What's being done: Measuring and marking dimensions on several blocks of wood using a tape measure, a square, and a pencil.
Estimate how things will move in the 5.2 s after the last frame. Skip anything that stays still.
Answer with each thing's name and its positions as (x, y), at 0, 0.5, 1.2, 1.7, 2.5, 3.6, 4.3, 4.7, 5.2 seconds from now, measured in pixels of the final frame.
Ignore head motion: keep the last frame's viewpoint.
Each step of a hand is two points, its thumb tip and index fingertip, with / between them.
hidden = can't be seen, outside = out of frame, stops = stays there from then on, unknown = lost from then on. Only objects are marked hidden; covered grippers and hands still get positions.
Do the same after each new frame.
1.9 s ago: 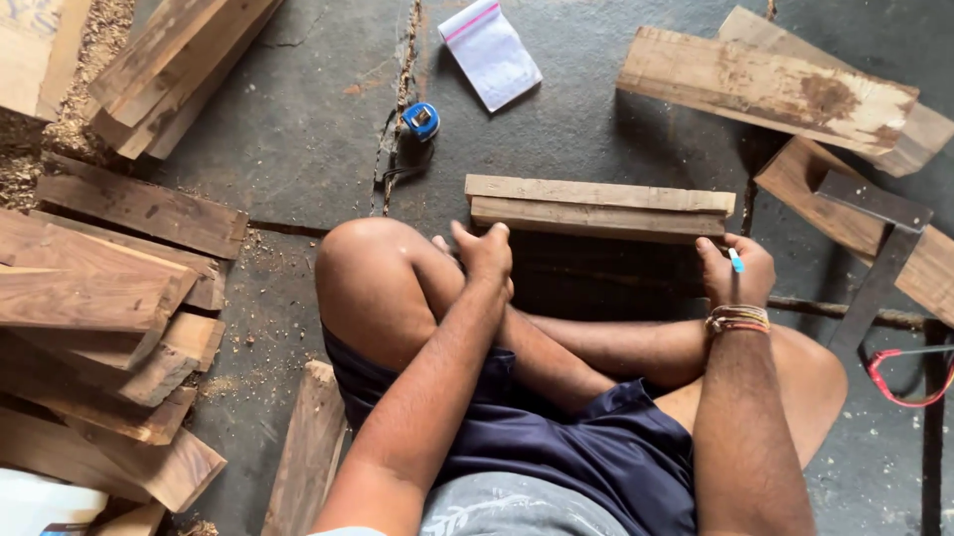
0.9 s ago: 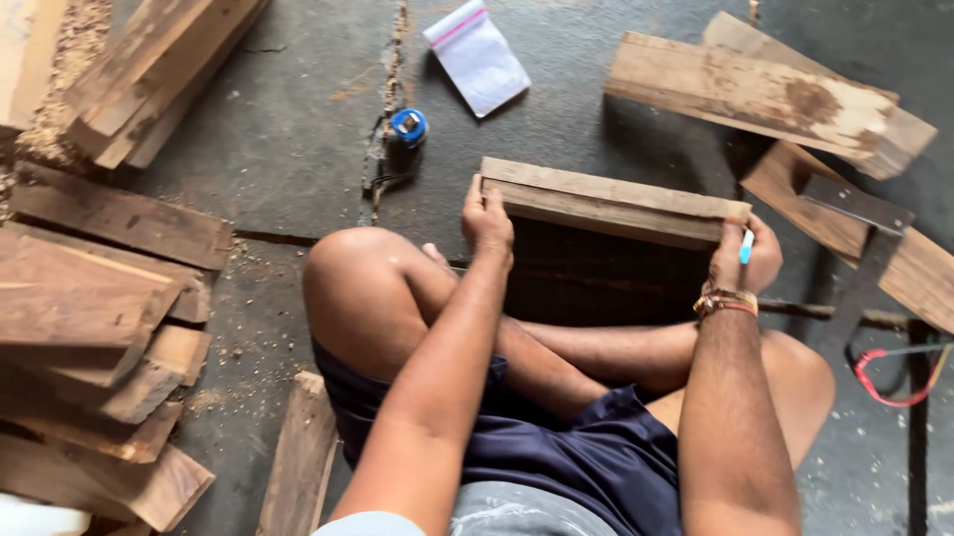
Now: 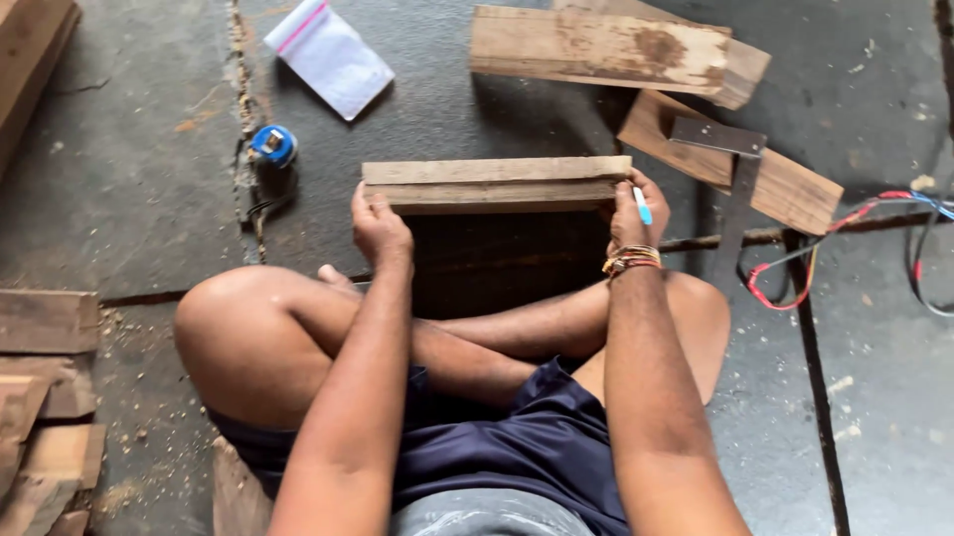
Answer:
blue and white pen: (641, 205) (634, 204) (640, 208) (632, 224) (683, 241) (715, 243) (721, 248) (582, 256) (553, 230)
short yellowish-brown plank: (495, 195) (491, 192) (504, 195) (496, 227) (512, 240) (513, 268) (510, 275) (463, 250) (459, 250)
left hand: (376, 194)/(362, 180) (371, 191)/(362, 178) (382, 193)/(370, 182) (385, 242)/(377, 229) (363, 222)/(374, 228) (443, 291)/(447, 269) (426, 350)/(427, 340) (362, 241)/(351, 244) (354, 243)/(344, 245)
right hand: (622, 180)/(624, 168) (615, 181)/(618, 168) (620, 186)/(623, 176) (612, 224)/(612, 213) (637, 214)/(640, 211) (717, 206)/(690, 194) (724, 220)/(703, 205) (549, 234)/(541, 233) (514, 231)/(512, 233)

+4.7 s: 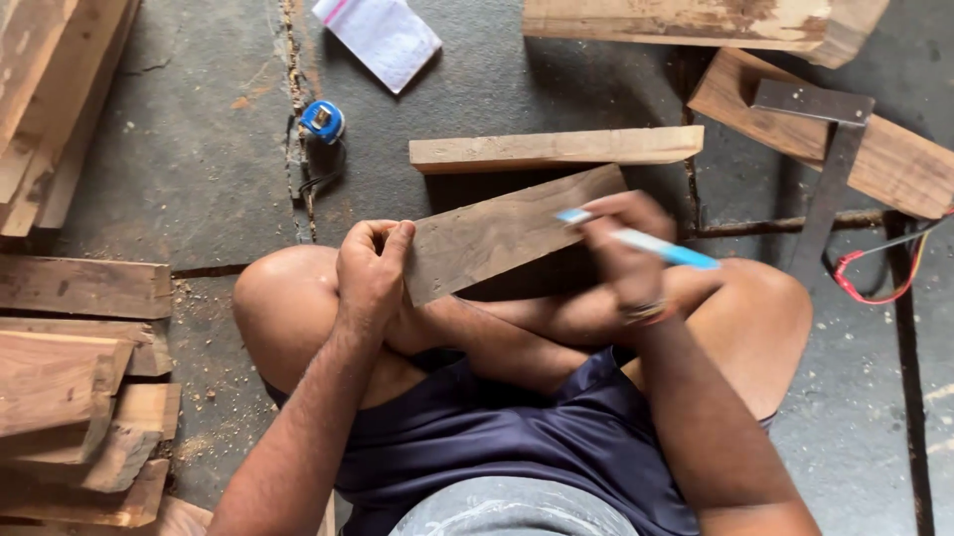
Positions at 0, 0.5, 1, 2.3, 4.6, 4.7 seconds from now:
blue and white pen: (638, 240) (607, 210) (613, 216) (619, 234) hidden (666, 236)
short yellowish-brown plank: (510, 234) (506, 233) (506, 229) (525, 245) (514, 198) (514, 198)
left hand: (408, 226)/(399, 229) (401, 228)/(393, 229) (404, 221)/(402, 220) (430, 270)/(417, 241) outside/(249, 477) outside/(260, 474)
right hand: (600, 217)/(592, 215) (565, 212)/(562, 214) (582, 200)/(582, 186) (568, 228)/(555, 230) unknown

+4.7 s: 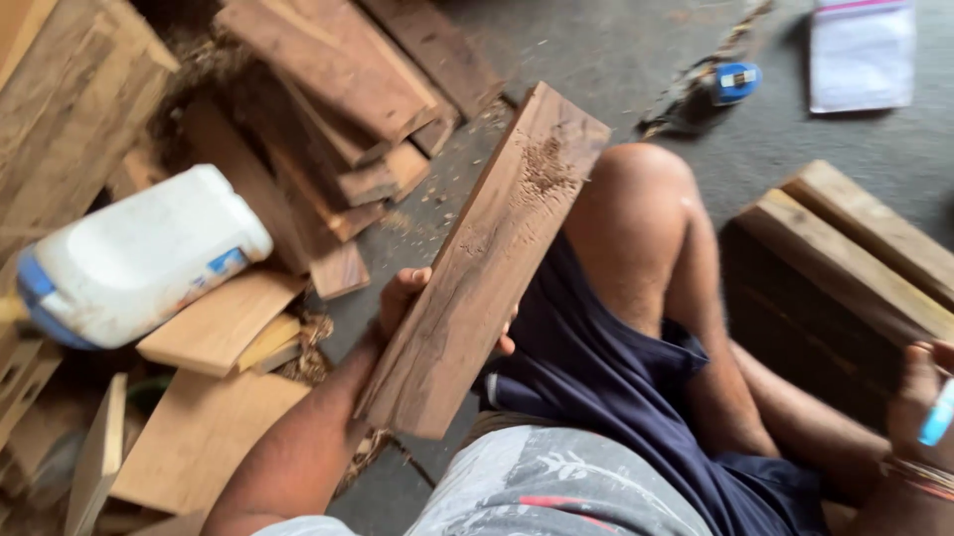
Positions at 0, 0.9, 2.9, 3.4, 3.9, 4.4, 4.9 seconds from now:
blue and white pen: (938, 414) (899, 380) hidden hidden hidden outside outside
cracked brown plank: (484, 261) (795, 309) (444, 426) stops
long reddish-brown plank: (295, 167) (295, 167) (321, 209) (334, 259) (362, 277) (379, 301) outside
left hand: (422, 272)/(509, 275) (742, 256)/(829, 301) (340, 272)/(345, 273) (402, 327)/(416, 319) (372, 317)/(342, 326) (413, 335)/(402, 331) (725, 352)/(755, 214)
right hand: (921, 363)/(921, 360) (866, 340)/(875, 318) outside/(940, 325) (728, 248)/(723, 244) (702, 273)/(699, 266) (799, 296)/(799, 287) outside

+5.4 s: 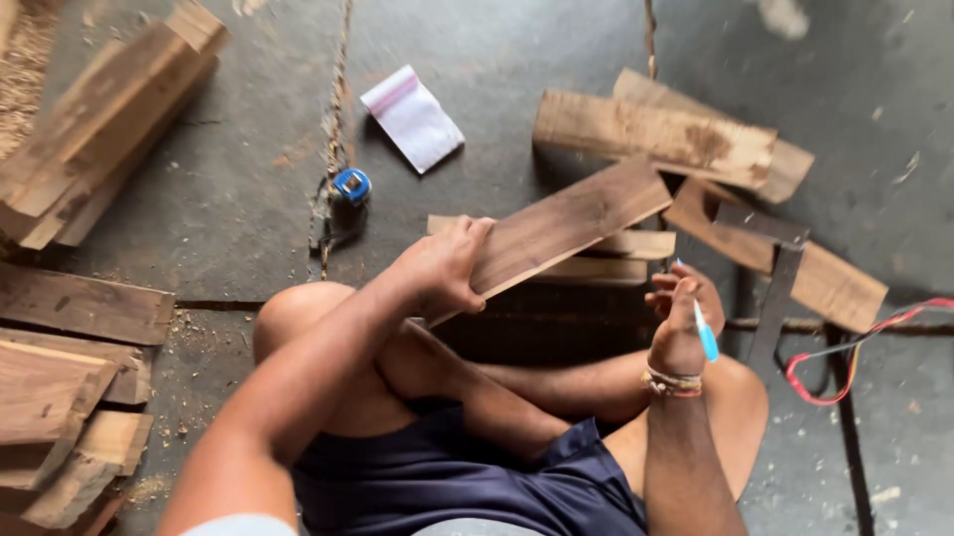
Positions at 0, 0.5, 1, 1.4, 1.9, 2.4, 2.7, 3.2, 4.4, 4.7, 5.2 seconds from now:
blue and white pen: (699, 319) (531, 235) (662, 210) (716, 229) (658, 262) (729, 236) (746, 234) (632, 263) (618, 319) (652, 336) (585, 312)
long reddish-brown plank: (544, 235) (536, 226) (524, 232) (545, 237) (540, 239) (543, 231) (526, 228) (519, 244) (532, 261) (575, 287) (556, 282)
left hand: (475, 307)/(486, 224) (422, 271)/(408, 227) (421, 291)/(396, 277) (394, 272)/(391, 253) (409, 284)/(395, 249) (405, 260)/(397, 238) (381, 209)/(391, 221) (392, 229)/(391, 251) (402, 225)/(403, 242) (427, 272)/(420, 253) (331, 217)/(347, 218)
right hand: (682, 281)/(674, 269) (497, 237)/(494, 238) (628, 183)/(629, 176) (683, 200)/(698, 188) (635, 209)/(632, 194) (709, 201)/(688, 197) (701, 196)/(682, 206) (599, 213)/(593, 214) (598, 282)/(575, 284) (625, 285)/(622, 275) (567, 295)/(570, 270)

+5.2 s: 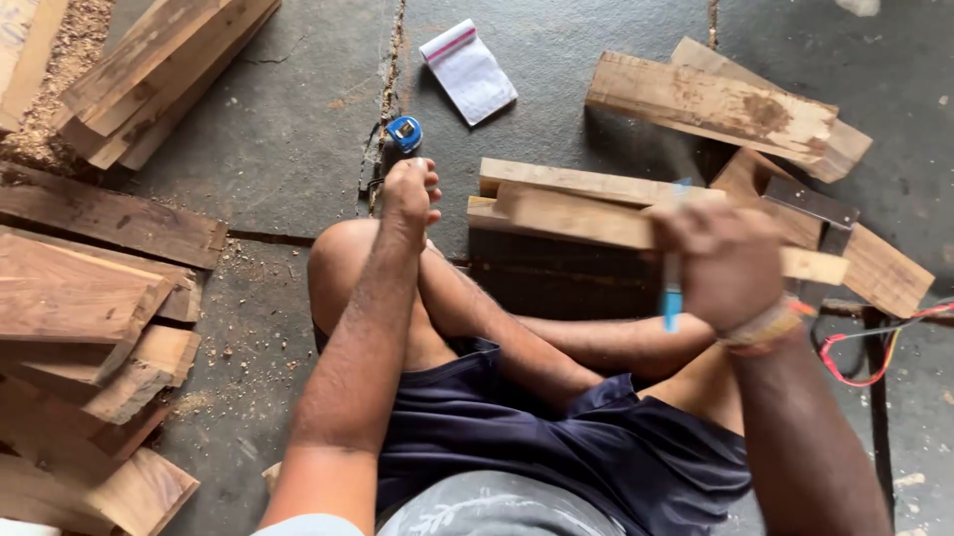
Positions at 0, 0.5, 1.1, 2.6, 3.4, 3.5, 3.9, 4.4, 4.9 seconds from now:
blue and white pen: (674, 261) (579, 247) (705, 243) (708, 246) (724, 231) (723, 231) (722, 231) (718, 231) (727, 233)
short yellowish-brown plank: (514, 219) (514, 219) (514, 219) (599, 187) (591, 196) stops
long reddish-brown plank: (648, 231) (590, 234) (587, 228) (601, 231) stops
left hand: (421, 163)/(431, 167) (475, 185)/(465, 203) (472, 205)/(471, 212) (487, 212)/(501, 206) (484, 191)/(495, 185) (483, 192)/(496, 185) (481, 197)/(495, 183) (488, 202)/(495, 185) (490, 201)/(496, 185)
right hand: (657, 244)/(665, 219) (568, 241)/(575, 219) (674, 262)/(714, 212) (684, 251)/(718, 221) (701, 216)/(723, 205) (701, 217)/(722, 205) (701, 216)/(729, 211) (711, 217)/(730, 218) (714, 217)/(743, 219)

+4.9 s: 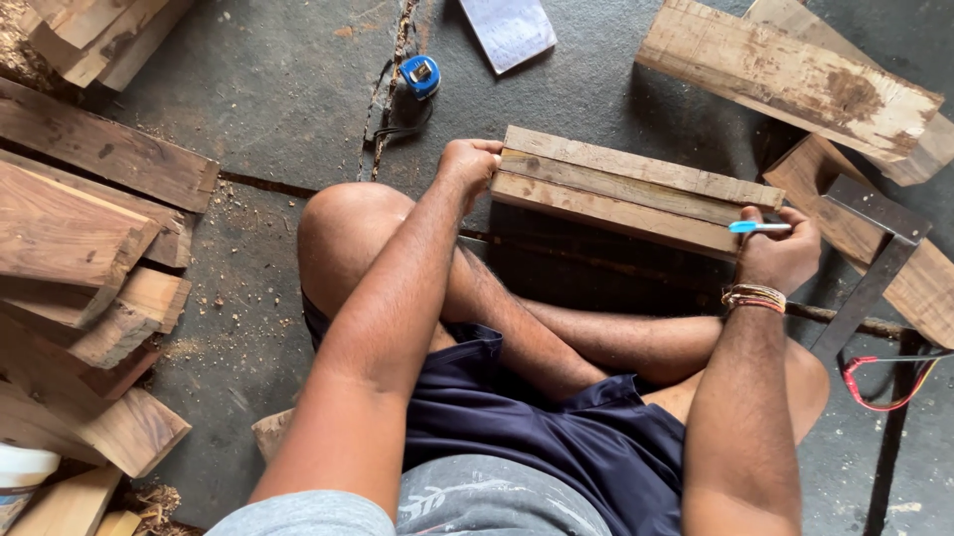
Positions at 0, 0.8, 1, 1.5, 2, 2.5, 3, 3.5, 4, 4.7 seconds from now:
blue and white pen: (760, 226) (777, 248) (779, 249) (778, 246) (779, 245) (664, 199) (648, 178) (628, 152) (870, 208) (778, 83)
short yellowish-brown plank: (623, 189) (623, 187) (623, 187) (622, 186) (621, 186) (609, 178) (607, 162) (590, 141) (609, 137) (609, 137)
pale plank with chipped end: (644, 167) (643, 165) (643, 165) (643, 165) (643, 165) (637, 161) (603, 155) (583, 134) (582, 132) (555, 140)
long reddish-brown plank: (626, 216) (625, 214) (626, 214) (626, 212) (625, 213) (632, 210) (609, 191) (596, 169) (604, 170) (604, 170)
left hand: (499, 166)/(507, 146) (493, 182)/(497, 165) (491, 184)/(498, 167) (495, 181)/(498, 166) (492, 181)/(497, 167) (542, 196)/(534, 128) (533, 183)/(591, 120) (526, 184)/(568, 98) (590, 150)/(592, 99) (592, 135)/(597, 108)
right hand: (750, 207)/(781, 212) (744, 224)/(774, 229) (746, 224)/(775, 229) (745, 223)/(774, 229) (745, 222)/(773, 227) (622, 239)/(672, 154) (631, 189)/(649, 127) (591, 199)/(626, 105) (850, 149)/(828, 148) (772, 104)/(800, 38)

